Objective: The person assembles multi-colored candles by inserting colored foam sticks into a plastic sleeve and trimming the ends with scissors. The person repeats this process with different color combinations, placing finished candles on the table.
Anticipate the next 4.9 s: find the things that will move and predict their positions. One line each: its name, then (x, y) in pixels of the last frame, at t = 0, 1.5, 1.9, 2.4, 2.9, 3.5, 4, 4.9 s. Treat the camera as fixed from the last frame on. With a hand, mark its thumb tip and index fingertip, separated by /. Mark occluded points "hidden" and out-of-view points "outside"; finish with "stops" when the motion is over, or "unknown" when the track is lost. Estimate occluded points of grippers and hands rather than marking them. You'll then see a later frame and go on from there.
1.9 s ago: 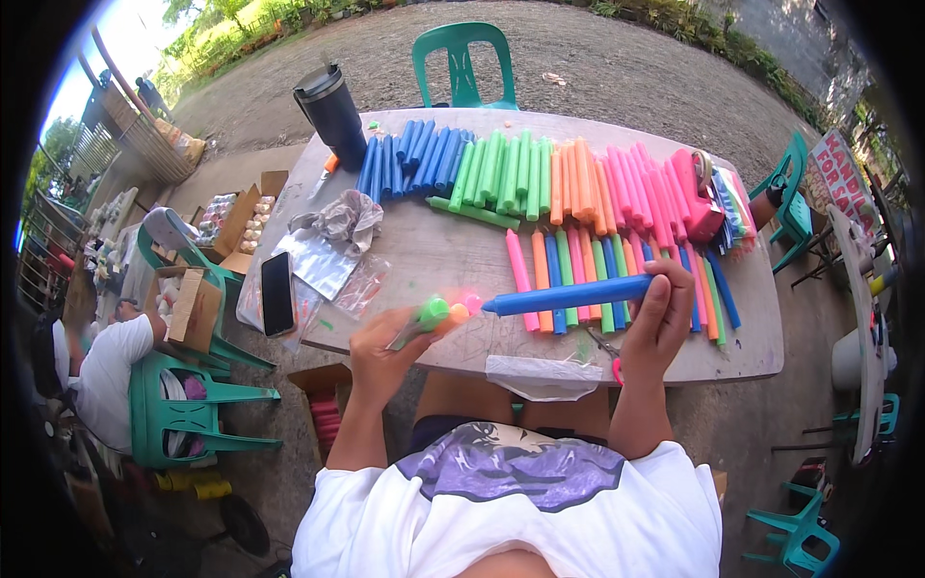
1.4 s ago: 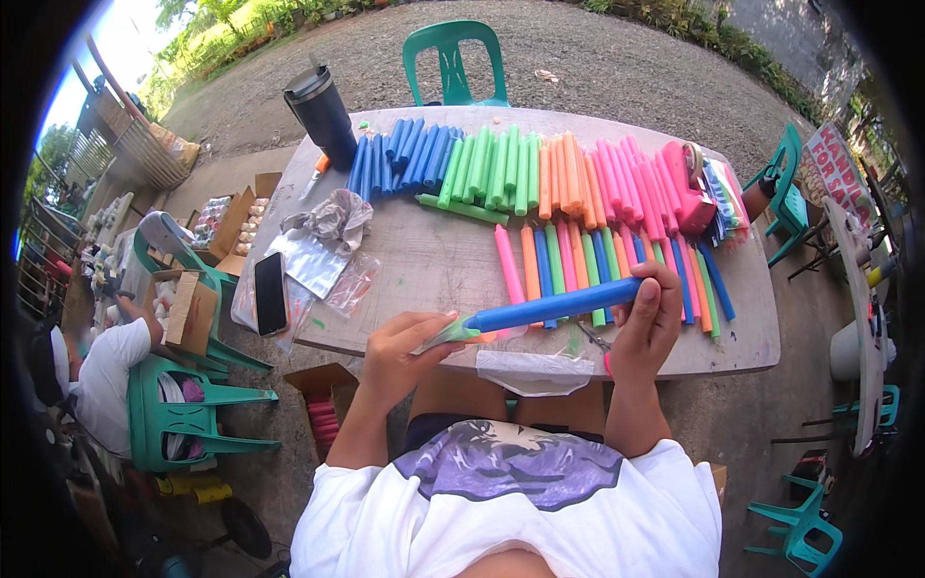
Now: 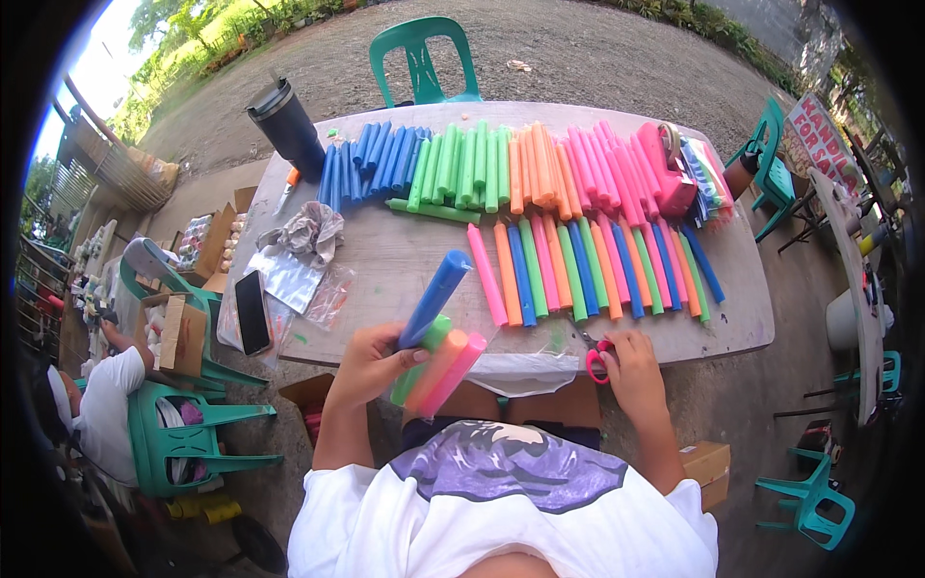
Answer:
plastic sleeve of green, orange and pink candles: (438, 370) (455, 396) (466, 371) (470, 385) (537, 378) (757, 283) (717, 267) (739, 265)
blue candle: (432, 302) (480, 343) (463, 317) (463, 354) (522, 353) (777, 275) (731, 267) (751, 266)
pink-handled scissors: (596, 354) (563, 340) (588, 341) stops
left hand: (425, 357)/(429, 334) (463, 384)/(466, 371) (451, 370)/(458, 350) (475, 374)/(479, 352) (498, 391)/(500, 358) (481, 340)/(483, 311) (461, 337)/(459, 311) (402, 315)/(398, 298)
right hand: (605, 357)/(611, 334) (571, 355)/(565, 327) (600, 345)/(598, 325) (487, 374)/(482, 316) (532, 363)/(540, 326) (776, 301)/(778, 302) (726, 296)/(737, 299) (739, 295)/(752, 293)

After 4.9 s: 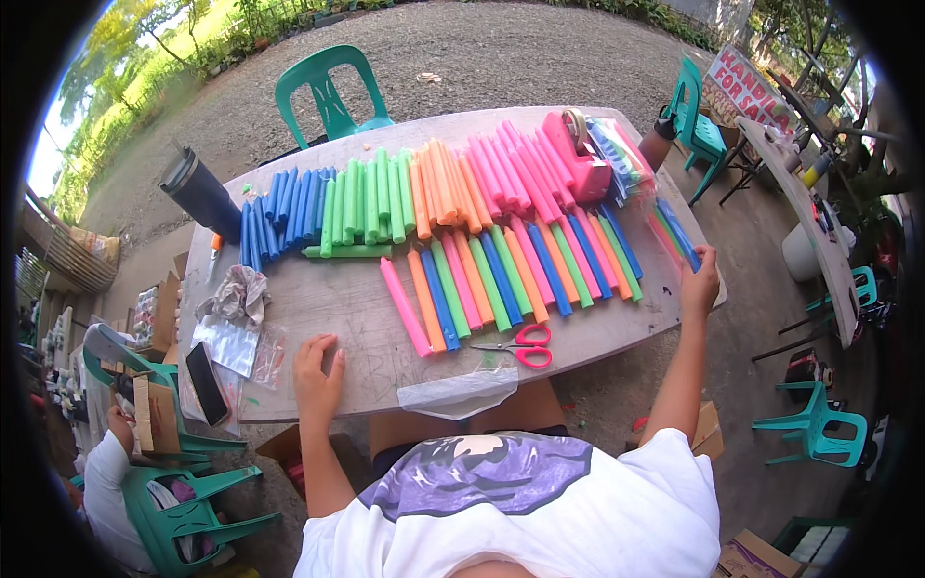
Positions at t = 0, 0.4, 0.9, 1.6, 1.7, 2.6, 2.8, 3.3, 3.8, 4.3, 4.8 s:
plastic sleeve of green, orange and pink candles: (668, 234) (641, 235) (634, 241) (633, 252) stops
blue candle: (679, 234) (630, 239) (622, 249) (619, 259) stops
clear plastic sleeve: hidden hidden (226, 339) (229, 337) (229, 337) (405, 431) (423, 436) (391, 438) (393, 436) (372, 442) (376, 414)
pink candle: (405, 306) (405, 306) (405, 306) (405, 306) (405, 306) (405, 306) (405, 306) (405, 306) (405, 306) (374, 314) (436, 363)
left hand: (339, 355)/(332, 340) (340, 350)/(333, 336) (281, 350)/(267, 337) (266, 347)/(252, 336) (265, 351)/(253, 345) (327, 455)/(329, 420) (386, 439)/(371, 385) (403, 441)/(385, 441) (390, 444)/(368, 451) (368, 444)/(347, 455) (399, 436)/(389, 426)
right hand: (679, 259)/(693, 254) (651, 263)/(654, 248) (662, 255)/(667, 245) (649, 266)/(651, 256) (647, 267)/(649, 256) (468, 369)/(462, 354) (439, 406)/(434, 399) (423, 439)/(418, 426) (429, 353)/(427, 333) (406, 341)/(403, 324) (487, 336)/(483, 295)

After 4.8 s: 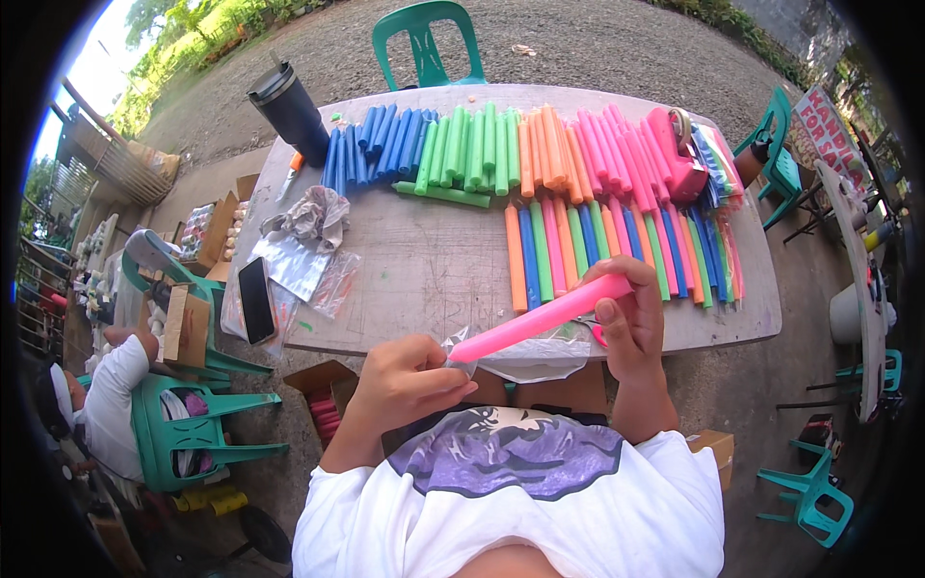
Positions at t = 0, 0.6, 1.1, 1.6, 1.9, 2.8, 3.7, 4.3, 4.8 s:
clear plastic sleeve: (457, 361) (471, 410) (471, 410) (453, 382) (459, 374) (487, 376) (481, 400) (488, 379) (487, 377)
pink candle: (538, 319) (472, 394) (470, 413) (457, 369) (467, 373) (488, 383) (482, 397) (488, 364) (497, 372)
orange candle: (516, 259) (516, 259) (516, 259) (516, 259) (516, 259) (516, 259) (532, 276) (496, 375) (479, 378)
left hand: (465, 391)/(460, 378) (474, 425)/(459, 425) (469, 429)/(450, 430) (468, 409)/(443, 393) (465, 394)/(455, 380) (477, 411)/(474, 402) (466, 419)/(467, 410) (490, 411)/(492, 397) (482, 414)/(486, 401)
right hand: (594, 303)/(600, 262) (482, 402)/(481, 381) (496, 405)/(487, 382) (540, 318)/(538, 284) (521, 327)/(512, 297) (493, 371)/(492, 350) (570, 280)/(575, 264) (512, 374)/(499, 349) (547, 312)/(554, 287)

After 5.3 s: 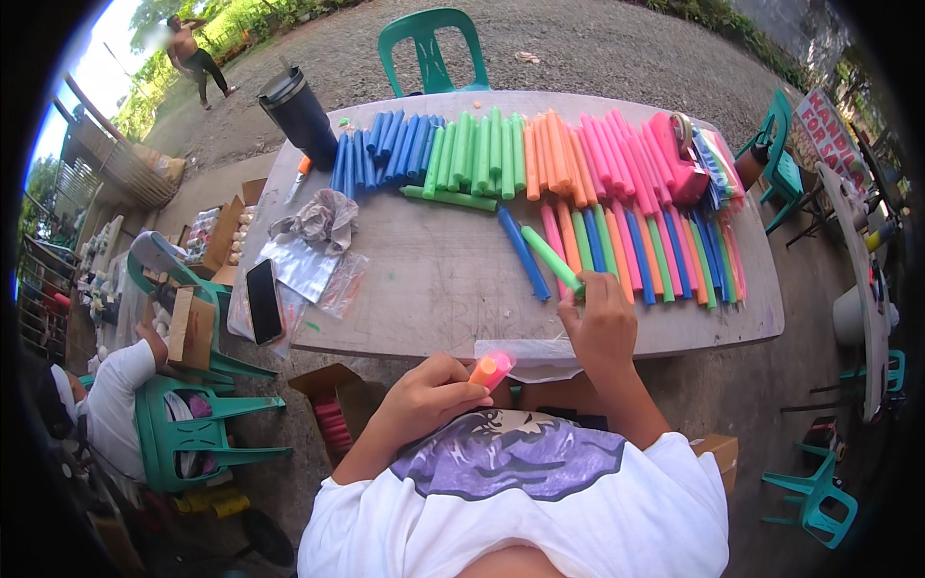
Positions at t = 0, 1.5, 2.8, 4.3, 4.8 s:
clear plastic sleeve: (490, 373) (489, 377) (501, 371) (761, 245) (719, 258)
pink candle: (500, 366) (501, 366) (536, 358) hidden hidden
orange candle: (481, 374) (479, 373) (519, 352) hidden hidden
green candle: (551, 259) (488, 387) (495, 363) hidden hidden
blue candle: (523, 254) (526, 249) (472, 362) (759, 251) (713, 260)
left hand: (486, 408)/(487, 393) (480, 411)/(491, 398) (500, 400)/(493, 348) (484, 364)/(492, 330) (445, 327)/(439, 300)
right hand: (567, 293)/(583, 281) (540, 294)/(547, 271) (496, 384)/(493, 350) (762, 282)/(767, 265) (725, 289)/(729, 267)

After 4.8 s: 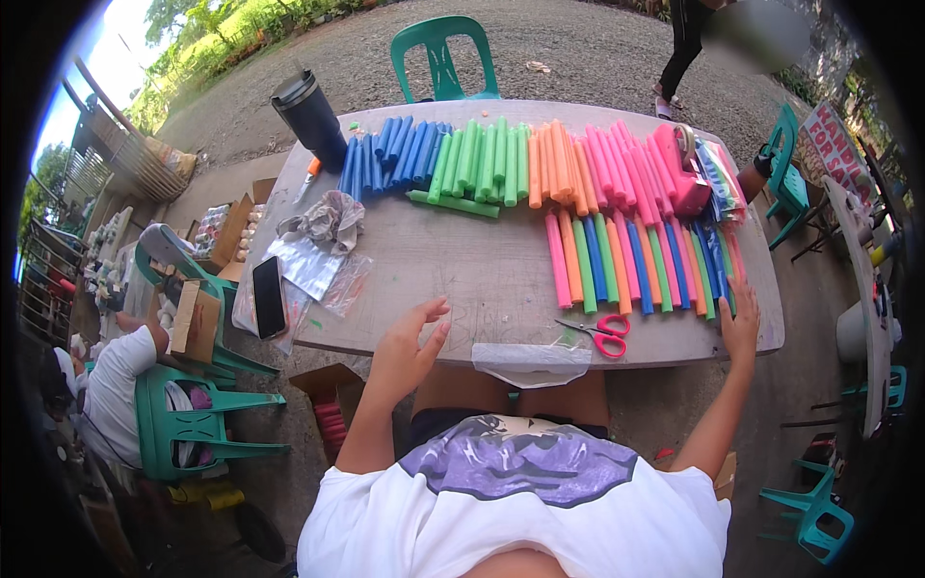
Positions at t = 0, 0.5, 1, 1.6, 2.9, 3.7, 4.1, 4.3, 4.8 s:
clear plastic sleeve: (308, 266) (308, 266) (307, 260) (307, 262) (491, 360) (493, 395) (479, 394) (479, 389) (477, 382)
pink candle: (558, 260) (558, 260) (558, 260) (558, 260) (558, 260) (558, 260) (536, 266) (561, 292) (500, 370)
left hand: (443, 330)/(439, 303) (336, 292)/(325, 273) (331, 284)/(325, 277) (334, 285)/(331, 284) (482, 370)/(490, 352) (487, 419)/(456, 412) (492, 406)/(479, 395) (491, 404)/(481, 389) (499, 397)/(488, 374)
right hand: (725, 301)/(730, 278) (728, 293)/(739, 275) (716, 293)/(726, 276) (705, 291)/(713, 275) (508, 368)/(509, 359) (527, 337)/(530, 320) (555, 303)/(568, 294) (600, 289)/(603, 269) (523, 364)/(518, 334)

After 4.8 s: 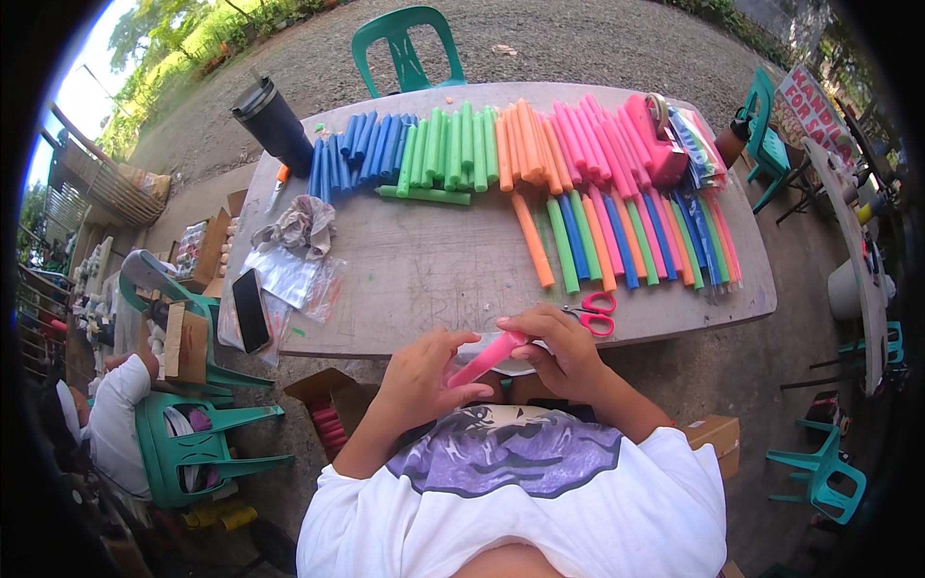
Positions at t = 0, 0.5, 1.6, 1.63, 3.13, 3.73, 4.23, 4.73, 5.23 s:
pink-handled scissors: (588, 314) (588, 314) (587, 328) (587, 328) (533, 355) (536, 355) (559, 327) (608, 311) (608, 311)
clear plastic sleeve: (462, 376) (452, 408) (455, 399) (455, 399) (452, 399) (452, 400) (451, 394) (455, 399) (473, 367)
pink candle: (484, 361) (478, 376) (456, 379) (456, 378) (457, 376) (458, 375) (453, 373) (474, 367) (480, 355)
left hand: (488, 388)/(474, 365) (480, 398)/(471, 386) (471, 378)/(459, 386) (469, 377)/(459, 387) (475, 369)/(462, 385) (475, 375)/(463, 385) (468, 374)/(457, 377) (487, 381)/(478, 375) (475, 381)/(466, 364)
right hand: (509, 352)/(500, 322) (522, 357)/(520, 340) (597, 339)/(600, 320) (597, 341)/(600, 322) (529, 388)/(521, 344) (536, 381)/(525, 351) (570, 346)/(563, 318) (540, 353)/(535, 304) (486, 364)/(488, 344)

